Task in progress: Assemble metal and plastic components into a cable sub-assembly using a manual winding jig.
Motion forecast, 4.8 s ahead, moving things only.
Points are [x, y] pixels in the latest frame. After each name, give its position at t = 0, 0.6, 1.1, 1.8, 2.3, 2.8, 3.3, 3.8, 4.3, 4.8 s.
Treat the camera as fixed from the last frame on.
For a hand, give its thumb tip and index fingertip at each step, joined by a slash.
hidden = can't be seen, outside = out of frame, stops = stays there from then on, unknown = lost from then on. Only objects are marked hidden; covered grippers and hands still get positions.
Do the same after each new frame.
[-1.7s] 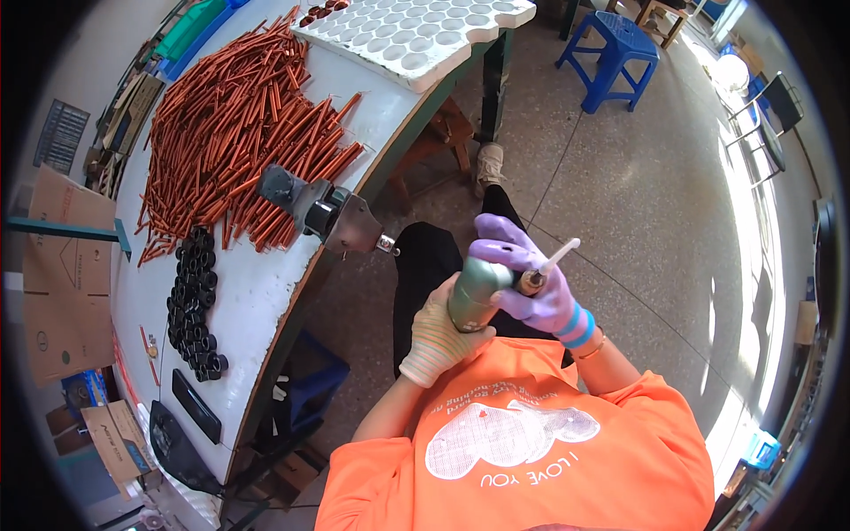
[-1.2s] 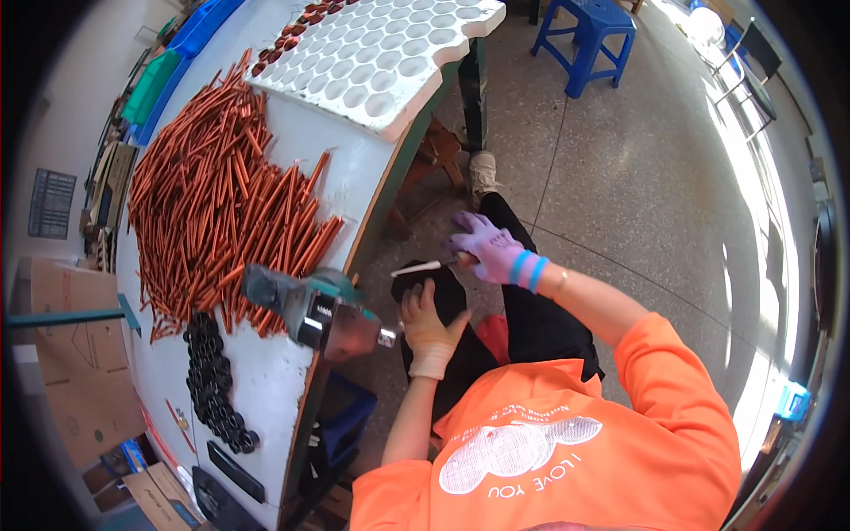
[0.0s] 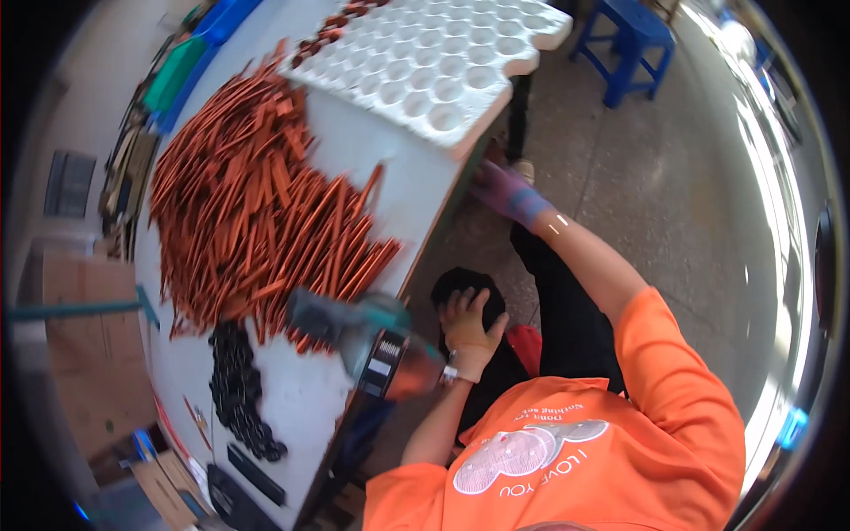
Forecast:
white-tipped hook tool with wooden handle: hidden [467, 372] [470, 372] [501, 356] [518, 328] [454, 373] [437, 328] [487, 357] [594, 387] [471, 369]
coiled copper wire: hidden hidden [250, 265] [434, 427] [504, 387] [337, 315] [330, 298] [344, 315] [445, 455] [310, 439]
left hand: [499, 319]/[482, 296] [372, 400]/[354, 379] [251, 301]/[246, 271] [432, 461]/[446, 453] [490, 416]/[494, 392] [340, 366]/[335, 329] [332, 362]/[352, 328] [381, 370]/[352, 351] [400, 355]/[376, 364] [327, 350]/[313, 320]
right hand: [475, 210]/[483, 194] [483, 383]/[469, 400] [484, 392]/[473, 416] [501, 416]/[478, 422] [518, 380]/[494, 380] [481, 396]/[469, 406] [490, 340]/[474, 322] [532, 387]/[521, 374] [585, 415]/[564, 419] [498, 391]/[484, 406]

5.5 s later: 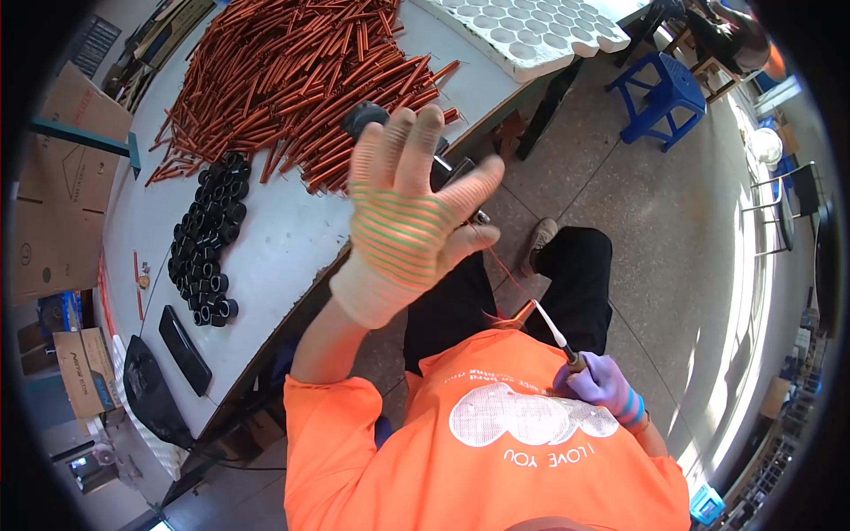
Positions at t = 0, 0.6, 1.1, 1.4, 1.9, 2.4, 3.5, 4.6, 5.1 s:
white-tipped hook tool with wooden handle: [563, 345] [481, 231] [549, 331] [466, 210] [496, 249] [571, 241] [488, 222] [487, 268] [472, 266]
coiled copper wire: [513, 316] [297, 197] [457, 299] [335, 155] [344, 152] [278, 294] [310, 75] [355, 145] [399, 170]
left hand: [480, 209]/[461, 137] [394, 142]/[377, 100] [454, 211]/[463, 174] [403, 162]/[373, 108] [397, 161]/[394, 128] [358, 260]/[386, 209] [364, 77]/[365, 55] [416, 167]/[399, 117] [434, 184]/[410, 122]
right hand: [567, 370]/[559, 372] [503, 267]/[498, 262] [555, 358]/[553, 353] [504, 264]/[505, 254] [514, 291]/[515, 285] [551, 286]/[539, 298] [514, 269]/[508, 273] [511, 304]/[501, 316] [499, 300]/[494, 316]

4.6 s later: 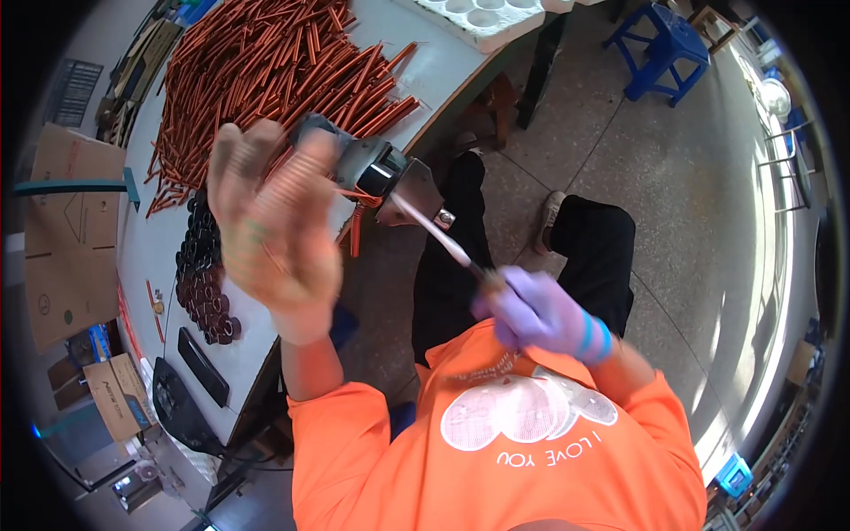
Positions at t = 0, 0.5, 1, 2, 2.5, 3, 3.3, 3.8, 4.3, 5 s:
white-tipped hook tool with wooden handle: [469, 264] [452, 264] [430, 246] [395, 218] [397, 221] [412, 239] [462, 294] [445, 286] [437, 274] [477, 289]
coiled copper wire: [286, 173] [336, 188] [227, 153] [257, 116] [270, 102] [274, 107] [370, 126] [375, 185] [364, 184] [357, 193]
left hand: [355, 181]/[328, 130] [377, 195]/[340, 132] [330, 174]/[303, 120] [306, 137]/[304, 98] [323, 138]/[303, 86] [329, 130]/[311, 77] [395, 181]/[421, 111] [387, 107]/[390, 57] [381, 104]/[372, 60] [380, 59]/[412, 36]
right hand: [498, 301]/[489, 315] [483, 299]/[481, 314] [462, 287]/[467, 314] [444, 264]/[450, 323] [450, 265]/[454, 330] [462, 269]/[468, 336] [492, 305]/[497, 370] [477, 295]/[481, 369] [473, 290]/[480, 370] [496, 306]/[501, 367]

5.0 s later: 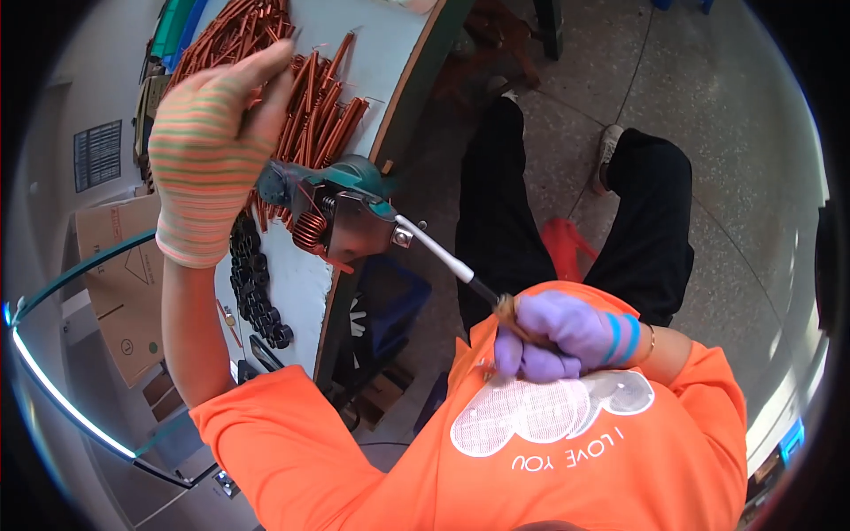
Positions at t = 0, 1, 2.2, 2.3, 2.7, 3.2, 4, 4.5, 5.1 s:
white-tipped hook tool with wooden handle: [477, 285] [419, 295] [462, 289] [543, 321] [417, 270] [421, 159] [497, 208] [437, 235] [443, 271]
coiled copper wire: [311, 232] [311, 229] [314, 226] [327, 210] [317, 215] [382, 243] [297, 256] [318, 216] [316, 216]
left hand: [287, 90]/[300, 55] [280, 109]/[295, 73] [289, 192]/[273, 166] [310, 207]/[292, 171] [266, 183]/[251, 155] [351, 228]/[340, 160] [214, 207]/[199, 108] [219, 137]/[204, 111] [266, 167]/[233, 130]
right hand: [500, 301]/[504, 369] [458, 315]/[457, 382] [497, 323]/[503, 361] [556, 342]/[554, 377] [465, 291]/[473, 348] [440, 242]/[421, 231] [490, 270]/[482, 268] [473, 275]/[465, 345] [479, 317]/[486, 345]

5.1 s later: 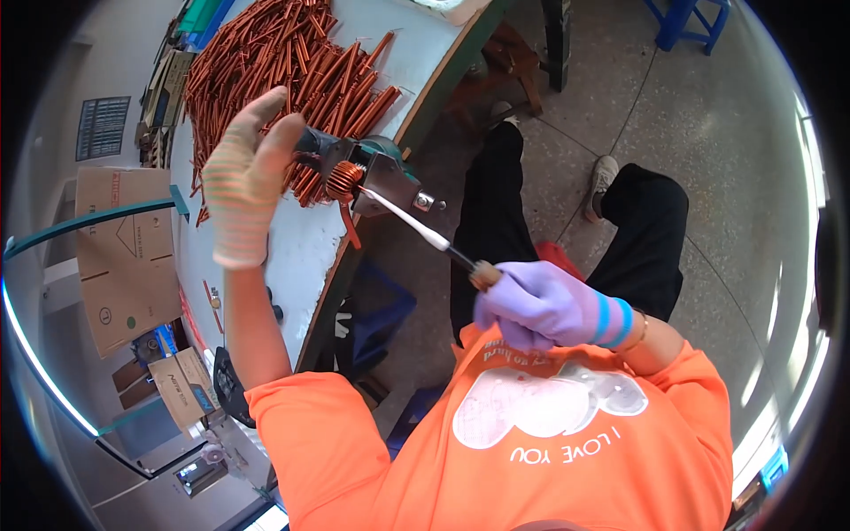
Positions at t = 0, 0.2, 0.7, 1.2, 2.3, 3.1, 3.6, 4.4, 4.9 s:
white-tipped hook tool with wooden handle: [453, 252] [552, 317] [433, 240] [392, 215] [454, 246] [461, 257] [468, 249] [515, 269] [429, 203]
coiled copper wire: [344, 181] [454, 241] [347, 180] [347, 178] [349, 185] [354, 181] [358, 180] [367, 173] [363, 180]
left hand: [301, 132]/[273, 94] [386, 202]/[389, 140] [311, 162]/[297, 127] [300, 151]/[287, 112] [304, 151]/[287, 123] [325, 150]/[312, 128] [332, 149]/[315, 125] [317, 162]/[299, 139] [338, 143]/[316, 124]
right hand: [484, 297]/[488, 328] [562, 339]/[559, 360] [469, 286]/[467, 323] [436, 261]/[445, 314] [488, 275]/[490, 314] [482, 281]/[494, 319] [497, 291]/[499, 308] [544, 304]/[539, 309] [482, 250]/[479, 258]

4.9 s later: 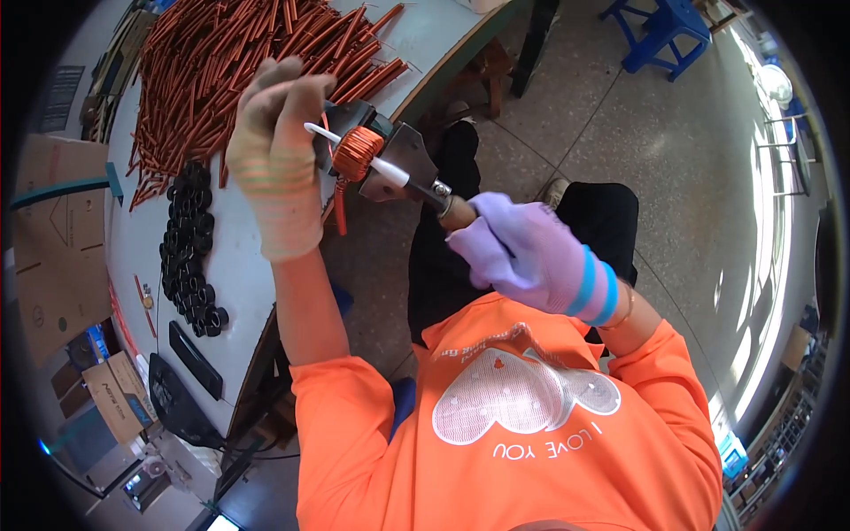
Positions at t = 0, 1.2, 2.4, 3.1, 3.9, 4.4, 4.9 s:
white-tipped hook tool with wooden handle: [418, 189] [476, 259] [461, 207] [470, 240] [357, 212] [399, 345] [444, 301]
left hand: [333, 105]/[308, 80] [321, 174]/[313, 168] [324, 122]/[315, 95] [354, 178]/[332, 153] [411, 282]/[356, 202] [416, 306]/[414, 248] [335, 191]/[320, 138]
right hand: [476, 243]/[470, 251] [495, 291]/[491, 324] [498, 255]/[499, 245] [528, 267]/[526, 272] [401, 289]/[409, 257] [434, 305]/[415, 293] [487, 304]/[482, 308]

